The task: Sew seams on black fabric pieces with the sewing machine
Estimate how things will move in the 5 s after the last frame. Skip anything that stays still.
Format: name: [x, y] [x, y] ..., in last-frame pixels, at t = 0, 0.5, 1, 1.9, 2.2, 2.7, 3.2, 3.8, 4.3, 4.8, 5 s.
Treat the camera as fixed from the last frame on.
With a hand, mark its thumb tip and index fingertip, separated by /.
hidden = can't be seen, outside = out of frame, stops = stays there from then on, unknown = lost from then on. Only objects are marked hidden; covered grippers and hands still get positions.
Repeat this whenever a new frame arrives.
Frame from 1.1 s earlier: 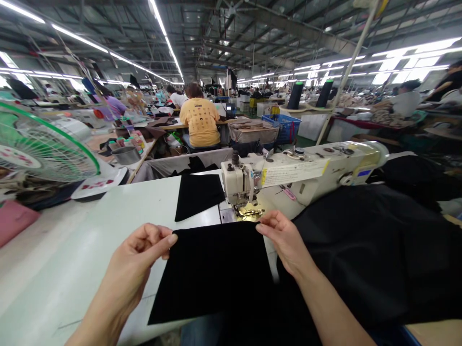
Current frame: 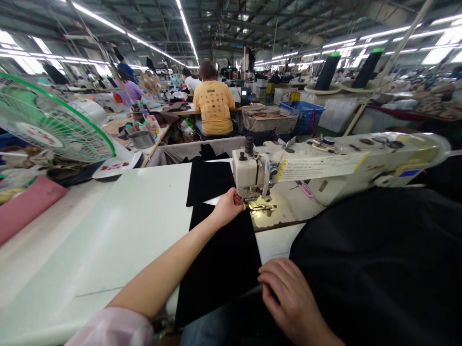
black fabric piece: [220, 259] [221, 257] [218, 225] [209, 190] [202, 186] stops
black fabric piece: hidden hidden hidden hidden hidden [256, 257] [242, 281] [267, 271] [297, 310] [298, 302] [270, 272]
left hand: [242, 207]/[242, 200] [241, 209]/[239, 201] [244, 254]/[252, 248] [226, 210]/[235, 201] [240, 239]/[256, 221] [218, 233]/[211, 242] [217, 254]/[193, 265] [248, 248]/[244, 247] [237, 285]/[238, 273] [229, 297]/[238, 276] [223, 256]/[221, 264]
right hand: [269, 279]/[257, 283] [272, 283]/[257, 283] [261, 251]/[248, 248] [290, 261]/[296, 261] [280, 266]/[278, 271] [274, 320]/[281, 264] [281, 315]/[282, 309] [296, 287]/[292, 289] [340, 334]/[347, 321] [343, 288]/[338, 260] [310, 255]/[314, 249]

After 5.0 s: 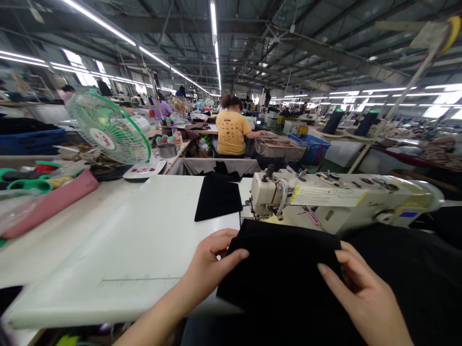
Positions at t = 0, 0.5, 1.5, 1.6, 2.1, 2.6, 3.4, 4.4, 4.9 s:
black fabric piece: [285, 274] [268, 271] [264, 269] [265, 268] [266, 265] [261, 258] [230, 274] [239, 262] [238, 227]
left hand: [250, 252]/[246, 260] [231, 241]/[232, 256] [229, 235]/[225, 234] [229, 234]/[224, 235] [228, 229]/[219, 233] [220, 234]/[204, 237] [251, 226]/[249, 223] [254, 222]/[254, 217] [256, 268]/[266, 264]
right hand: [319, 266]/[322, 264] [312, 250]/[307, 254] [308, 252]/[311, 247] [308, 253]/[311, 247] [310, 254]/[313, 247] [306, 246]/[303, 246] [266, 308]/[262, 304] [282, 295]/[269, 290] [272, 265]/[262, 260]

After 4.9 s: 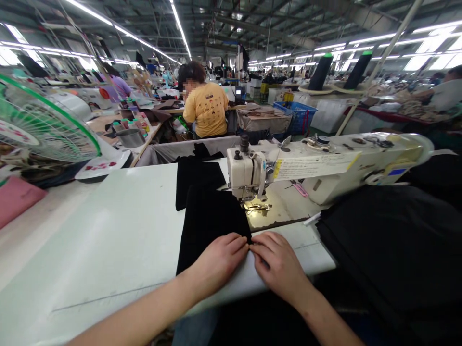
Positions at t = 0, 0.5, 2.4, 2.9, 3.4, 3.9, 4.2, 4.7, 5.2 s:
black fabric piece: [213, 221] [208, 187] [202, 182] [202, 182] [202, 182] [202, 182] [202, 182] [197, 177] [187, 184]
black fabric piece: hidden hidden outside hidden [216, 323] [213, 267] [193, 272] [182, 277] [190, 271]
left hand: [242, 257]/[252, 251] [237, 215]/[240, 216] [257, 292]/[274, 299] unknown
right hand: [258, 252]/[246, 250] [247, 218]/[242, 219] unknown

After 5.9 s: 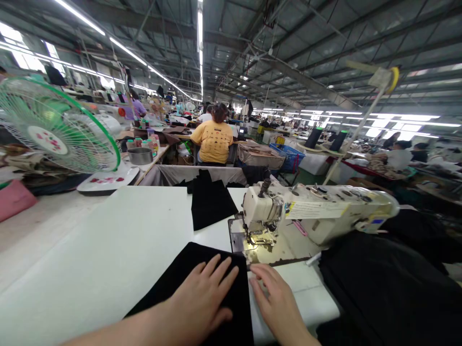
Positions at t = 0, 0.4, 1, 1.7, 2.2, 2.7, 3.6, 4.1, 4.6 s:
black fabric piece: [199, 284] [166, 246] stops
pink thread snips: [301, 229] [301, 229] [301, 229] [301, 229] [301, 229] [301, 229] [301, 229] [301, 229] [301, 246]
black sewing thread: hidden hidden [277, 245] [267, 241] [267, 239] [252, 241] [258, 257] [290, 328] [287, 311]
left hand: [230, 309]/[241, 269] [191, 248]/[195, 236] [284, 232]/[279, 237] [270, 226]/[266, 240] [268, 237]/[262, 232] [260, 237]/[253, 245] [260, 275]/[260, 279] [286, 331]/outside unknown
right hand: [255, 279]/[248, 271] [276, 248]/[276, 245] [279, 260]/[263, 256] [281, 300]/[266, 306] [283, 297]/[268, 290] [255, 236]/[252, 239] [262, 247]/[255, 247] [304, 322]/[292, 334] [289, 218]/[295, 214]

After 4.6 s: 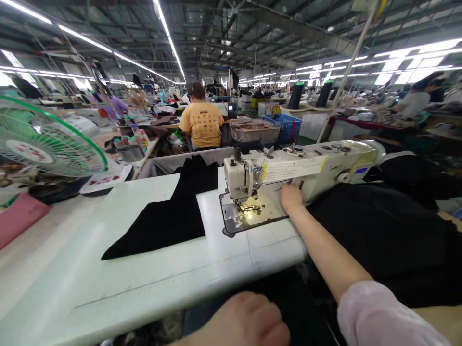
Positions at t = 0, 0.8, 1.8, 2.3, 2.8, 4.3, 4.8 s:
pink thread snips: [283, 205] [279, 240] [285, 246] [276, 237] [279, 228] [277, 227] [273, 216]
black sewing thread: [259, 254] [260, 241] [261, 242] [244, 221] [236, 203] stops
right hand: [273, 184]/[279, 179] [266, 241]/[267, 250] [272, 244]/[274, 240] [265, 232]/[267, 240] [269, 223]/[271, 228] [267, 223]/[271, 229] [263, 212]/[262, 220]

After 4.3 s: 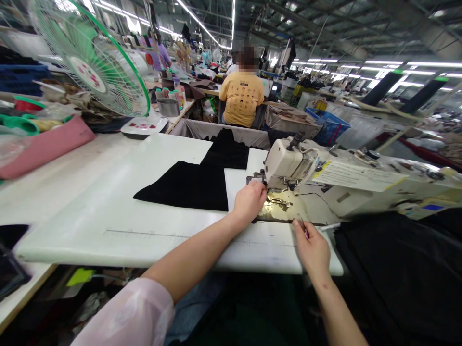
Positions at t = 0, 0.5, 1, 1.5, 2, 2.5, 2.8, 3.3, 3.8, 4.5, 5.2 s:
pink thread snips: [304, 229] [305, 217] [298, 209] [296, 209] [291, 201] [287, 196] [305, 232] [348, 268] [312, 267] [313, 260] [298, 266]
black sewing thread: [267, 190] [267, 191] [267, 190] [266, 190] [270, 193] [270, 195] [293, 218] [305, 260] [281, 256] [280, 239] [280, 240]
left hand: [263, 191]/[265, 193] [263, 191]/[265, 194] [263, 191]/[265, 194] [263, 190]/[263, 193] [264, 190]/[264, 194] [265, 191]/[264, 195] [281, 227]/[295, 223] [292, 275]/[292, 285] [301, 291]/[286, 298] [292, 248]/[279, 257] [301, 254]/[293, 269]
right hand: [295, 222]/[294, 229] [297, 208]/[288, 216] [289, 202]/[281, 208] [287, 202]/[281, 209] [275, 193]/[278, 197] [269, 190]/[271, 195] [283, 228]/[288, 234] [316, 256]/[314, 261] [313, 252]/[294, 246] [318, 243]/[295, 238] [300, 243]/[293, 257]

